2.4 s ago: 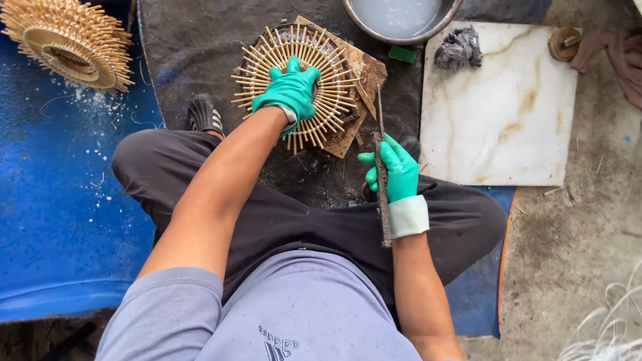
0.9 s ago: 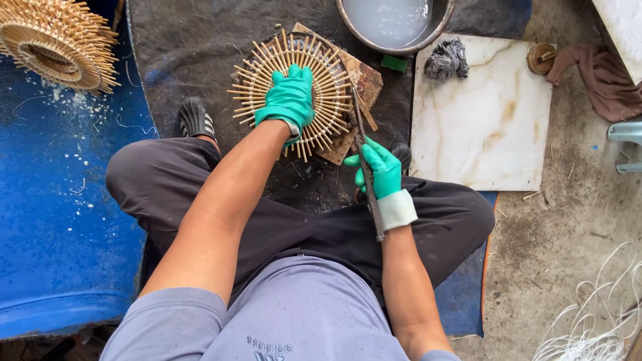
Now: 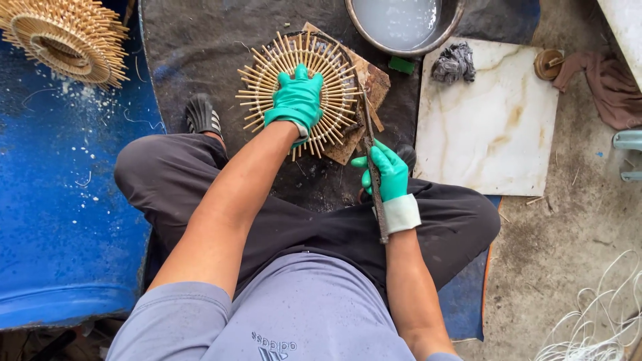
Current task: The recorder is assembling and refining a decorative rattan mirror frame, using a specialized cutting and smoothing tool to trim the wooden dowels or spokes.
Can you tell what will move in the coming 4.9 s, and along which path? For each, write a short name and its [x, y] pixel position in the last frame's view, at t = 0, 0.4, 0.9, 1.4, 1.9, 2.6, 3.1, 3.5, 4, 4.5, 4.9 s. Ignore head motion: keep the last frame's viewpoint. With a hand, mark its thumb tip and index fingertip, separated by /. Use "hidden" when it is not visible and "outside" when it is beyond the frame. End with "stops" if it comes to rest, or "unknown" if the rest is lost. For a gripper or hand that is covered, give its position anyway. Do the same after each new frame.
left hand: [312, 111]/[317, 83] [311, 113]/[316, 83] [311, 111]/[318, 88] [312, 114]/[318, 81] [309, 114]/[318, 86] [313, 119]/[315, 76] [312, 119]/[317, 79] [309, 121]/[315, 70] stops

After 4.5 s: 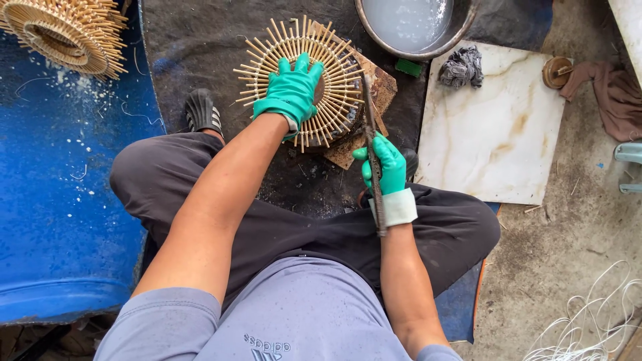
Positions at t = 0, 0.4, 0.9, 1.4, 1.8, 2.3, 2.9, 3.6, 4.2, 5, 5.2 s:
round rattan spoke frame with wooden center: [299, 83] [301, 82] [299, 80] [303, 82] [304, 81] [303, 79] [308, 78] [308, 76] [312, 80] stops
left hand: [311, 113]/[320, 66] [318, 108]/[320, 62] [309, 107]/[321, 63] [310, 112]/[323, 66] [321, 105]/[322, 60] [315, 108]/[324, 62] [317, 105]/[323, 60] [322, 106]/[327, 60] [325, 104]/[332, 67] [321, 109]/[335, 76] [320, 107]/[334, 73]

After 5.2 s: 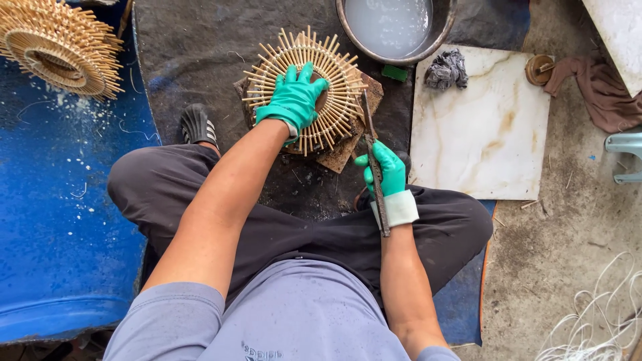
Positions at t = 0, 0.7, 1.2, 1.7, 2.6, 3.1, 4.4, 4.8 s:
left hand: [313, 115]/[324, 82] [318, 117]/[322, 78] [317, 116]/[325, 80] [318, 117]/[315, 70] [315, 111]/[320, 73] [312, 112]/[319, 74] [308, 112]/[321, 84] [310, 116]/[317, 81]

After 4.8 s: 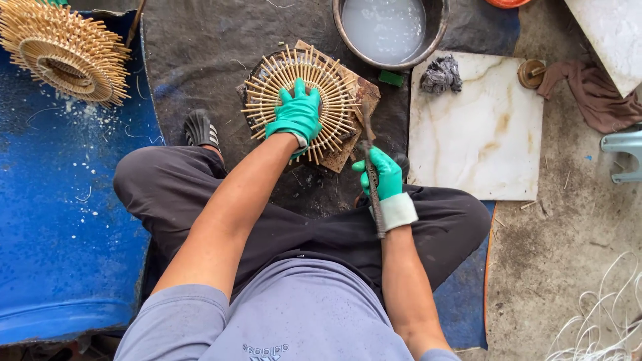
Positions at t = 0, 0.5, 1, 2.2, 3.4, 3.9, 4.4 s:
round rattan spoke frame with wooden center: [302, 103] [298, 103] [297, 103] [294, 101] [293, 99] [306, 94] [306, 88]
long dark metal knife: [371, 169] [368, 168] [367, 164] [365, 161] [366, 155] [350, 165] [332, 158]
left hand: [309, 124]/[315, 90] [307, 124]/[313, 92] [307, 123]/[310, 89] [307, 125]/[305, 89] [300, 126]/[307, 88] [268, 106]/[262, 102] [274, 107]/[276, 102]
right hand: [378, 150]/[368, 144] [371, 148]/[360, 144] [372, 145]/[360, 141] [369, 143]/[357, 138] [370, 135]/[357, 131] [349, 145]/[339, 143] [332, 138]/[324, 138]

